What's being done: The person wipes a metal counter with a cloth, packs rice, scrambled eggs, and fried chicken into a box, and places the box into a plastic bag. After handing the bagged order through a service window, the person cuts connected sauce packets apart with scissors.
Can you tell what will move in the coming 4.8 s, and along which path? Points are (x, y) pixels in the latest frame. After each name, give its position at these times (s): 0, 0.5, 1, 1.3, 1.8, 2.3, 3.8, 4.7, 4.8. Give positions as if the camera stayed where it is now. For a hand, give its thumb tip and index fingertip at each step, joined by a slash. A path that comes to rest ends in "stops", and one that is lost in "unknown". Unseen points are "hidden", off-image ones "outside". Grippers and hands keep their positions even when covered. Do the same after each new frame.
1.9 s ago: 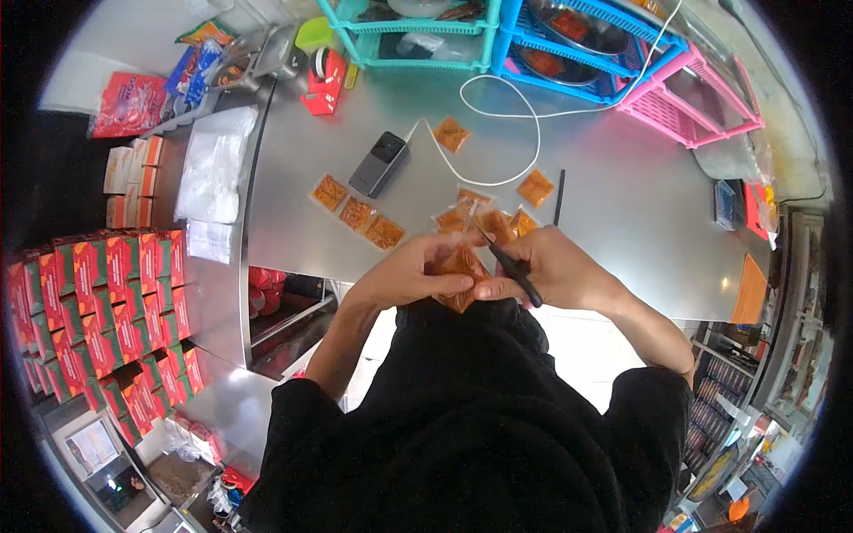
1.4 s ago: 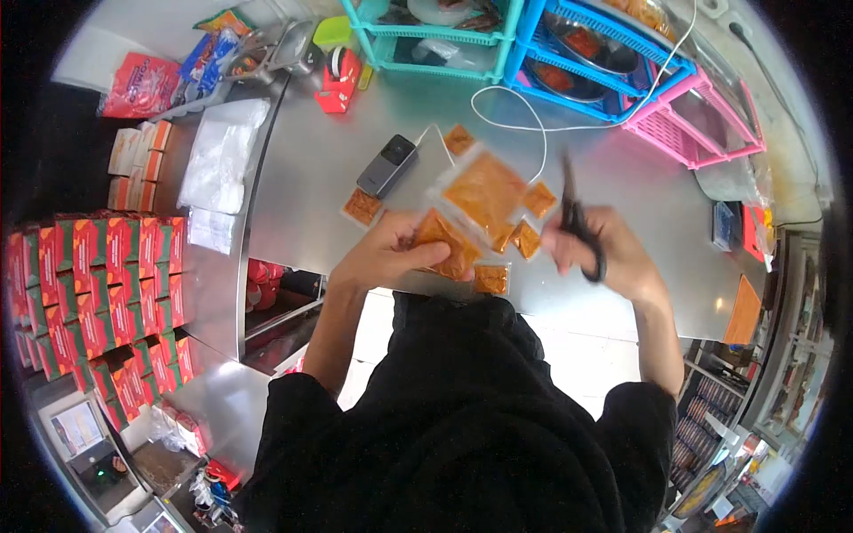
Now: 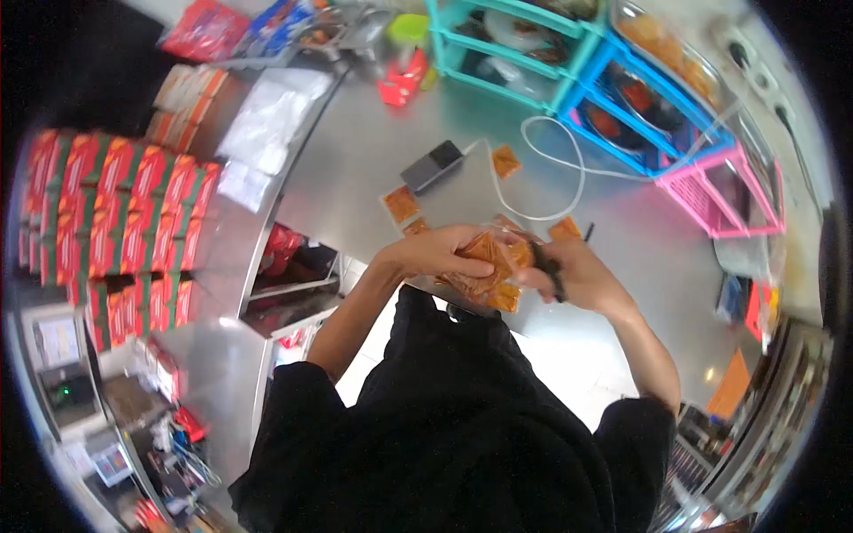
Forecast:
black-handled scissors: (541, 260) (495, 323) (308, 385) (230, 402) (202, 386) (158, 379) (67, 403) (108, 428) (122, 435)
strip of orange sauce packets: (482, 264) (211, 332) (197, 530) outside (184, 518) (141, 457) (155, 447) (151, 464) (148, 466)
red and white food box in a plastic bag: hidden hidden (162, 384) (162, 384) (162, 384) (162, 384) (93, 417) (103, 450) hidden
left hand: (491, 269)/(508, 242) (207, 336)/(206, 276) (188, 528)/(179, 516) outside (181, 520)/(179, 514) (140, 460)/(141, 456) (154, 449)/(154, 444) (150, 462)/(149, 459) (146, 464)/(146, 461)
right hand: (519, 271)/(535, 276) (488, 308)/(498, 290) (381, 247)/(391, 236) (226, 407)/(216, 392) (203, 394)/(201, 385) (160, 387)/(157, 378) (68, 407)/(65, 403) (113, 435)/(107, 428) (129, 445)/(122, 435)

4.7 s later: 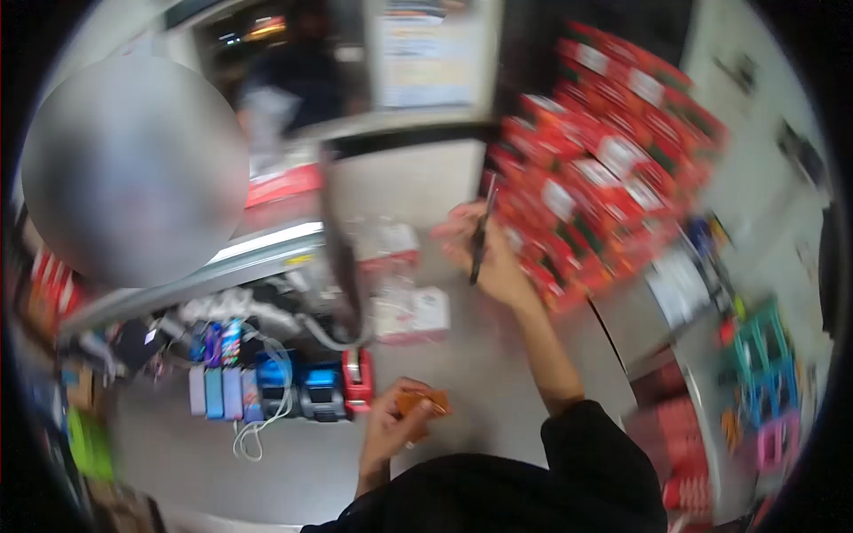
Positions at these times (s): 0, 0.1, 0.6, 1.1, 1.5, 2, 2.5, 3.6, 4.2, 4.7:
black-handled scissors: (481, 233) (569, 311) (746, 425) (746, 451) (774, 420) (777, 418) (775, 416) (779, 423) (778, 419) (777, 416)
strip of orange sauce packets: (421, 406) (490, 416) (724, 428) (759, 409) (775, 397) (774, 401) (770, 411) (773, 404) (771, 410) (771, 412)
left hand: (432, 402)/(430, 393) (506, 411)/(503, 403) (708, 444)/(708, 435) (759, 412)/(760, 408) (777, 399)/(775, 396) (776, 405)/(774, 403) (773, 413)/(770, 413) (776, 402)/(774, 398) (773, 409)/(771, 406) (774, 413)/(771, 412)
right hand: (446, 251)/(455, 222) (536, 337)/(539, 303) (739, 420)/(745, 419) (745, 454)/(742, 456) (777, 422)/(770, 425) stops

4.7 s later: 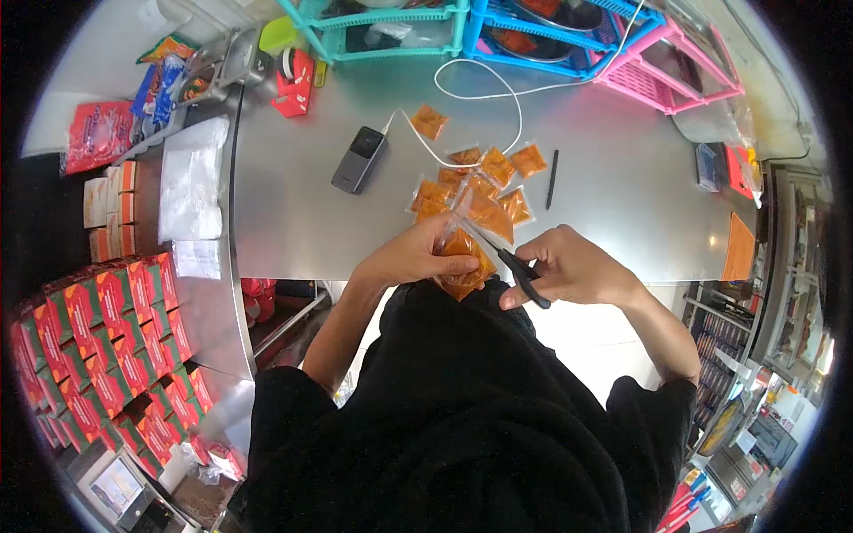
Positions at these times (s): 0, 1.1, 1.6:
black-handled scissors: (508, 260) (540, 289) (522, 271)
right hand: (505, 299)/(528, 288) (533, 352)/(547, 312) (517, 326)/(546, 307)

